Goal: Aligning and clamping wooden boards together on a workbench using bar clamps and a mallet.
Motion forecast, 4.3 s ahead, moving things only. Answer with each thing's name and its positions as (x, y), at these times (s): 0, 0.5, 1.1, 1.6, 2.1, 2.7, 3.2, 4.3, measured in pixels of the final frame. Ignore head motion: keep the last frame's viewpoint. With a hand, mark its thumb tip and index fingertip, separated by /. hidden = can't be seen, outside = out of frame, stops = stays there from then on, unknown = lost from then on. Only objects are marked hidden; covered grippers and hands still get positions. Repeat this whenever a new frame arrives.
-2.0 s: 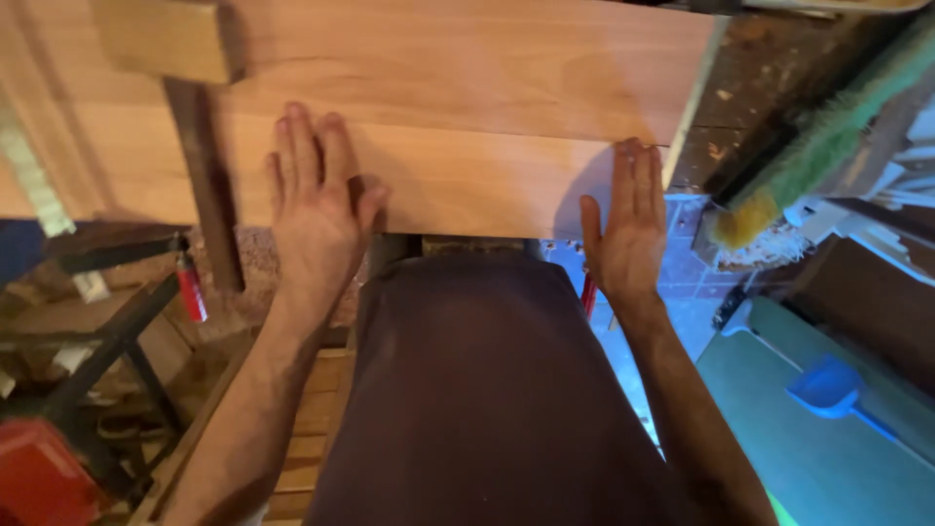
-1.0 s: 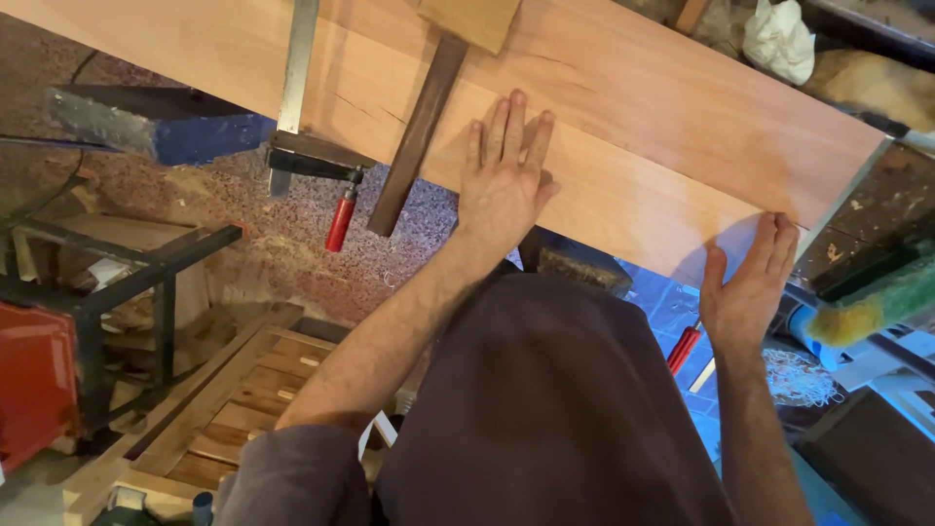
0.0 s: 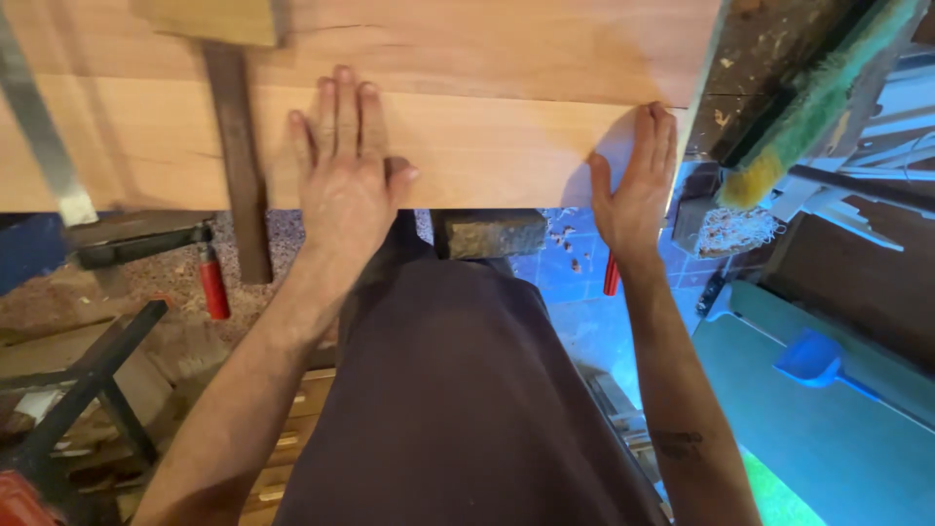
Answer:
steel bar clamp with red handle: (692, 114) (692, 114) (653, 125) (653, 105) (647, 108) (675, 131) (675, 131) hidden
left hand: (420, 175)/(366, 85) (522, 160)/(473, 75) (659, 134)/(678, 73) (639, 137)/(673, 85) (639, 134)/(672, 87) (552, 205)/(547, 150) (137, 383)/(106, 340) outside
right hand: (599, 154)/(644, 110) (708, 170)/(721, 154) (663, 195)/(646, 198) (679, 177)/(661, 171) (671, 194)/(656, 189) (679, 166)/(692, 145) (274, 305)/(279, 269) outside

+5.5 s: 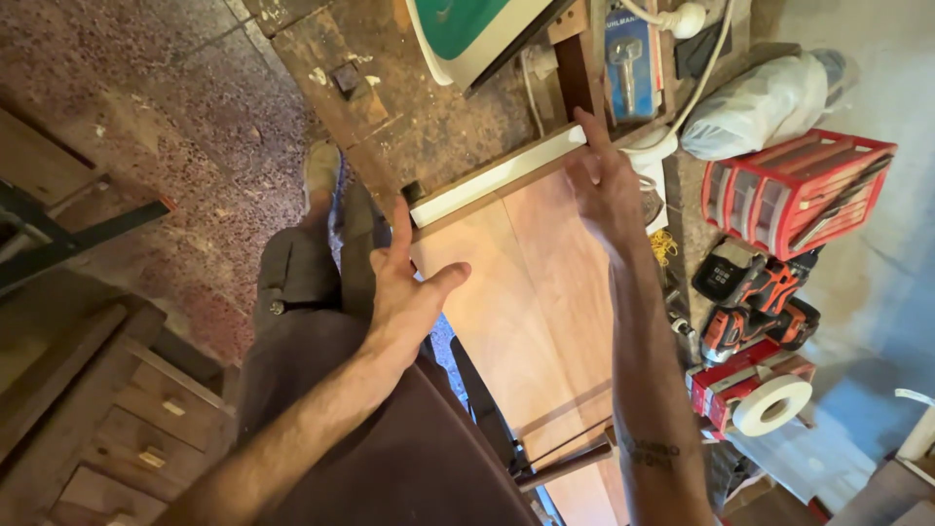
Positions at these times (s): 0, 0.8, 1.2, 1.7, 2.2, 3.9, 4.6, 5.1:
steel bar clamp with red handle: (567, 443) (567, 443) (567, 443) (567, 443) (567, 443) (592, 448) (587, 408) (596, 423)
bar clamp with pale shiny bar: (497, 177) (505, 185) (506, 187) (530, 187) (555, 198) hidden hidden hidden
left hand: (461, 266)/(397, 205) (461, 252)/(416, 213) (441, 255)/(422, 214) (453, 254)/(441, 211) (482, 259)/(469, 211) (554, 371)/(532, 342) (565, 474)/(544, 445) (577, 480)/(554, 447)
right hand: (569, 166)/(575, 114) (597, 167)/(575, 139) (588, 165)/(600, 135) (618, 183)/(609, 177) (620, 205)/(641, 185) outside (488, 485)/(485, 489) (510, 507)/(501, 495)

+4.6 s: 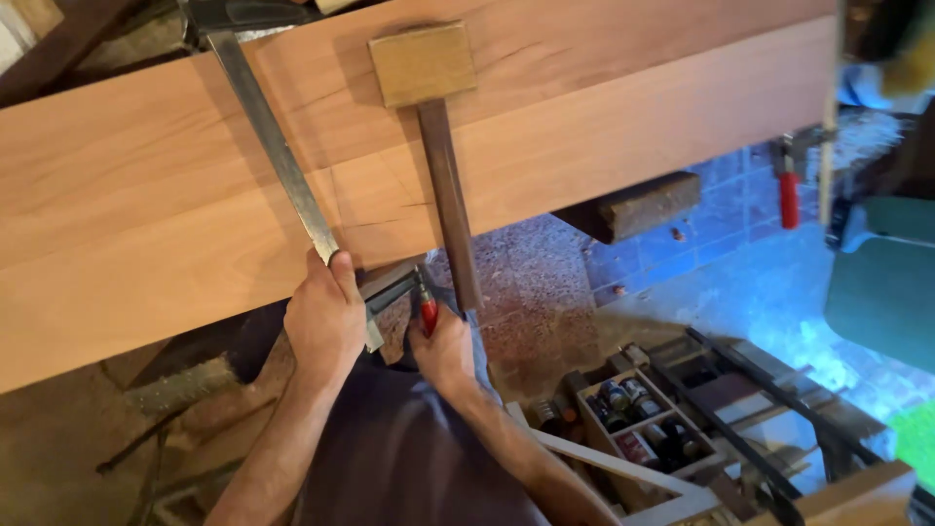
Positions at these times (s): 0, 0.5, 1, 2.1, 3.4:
steel bar clamp with red handle: (285, 164) (288, 163) (340, 247) stops
left hand: (343, 253)/(322, 256) (351, 239)/(320, 246) (430, 215)/(379, 125) (477, 178)/(461, 139) (741, 80)/(749, 15)
right hand: (414, 326)/(426, 328) (419, 327)/(426, 319) (513, 272)/(512, 255) (690, 146)/(712, 78) (825, 147)/(796, 153)

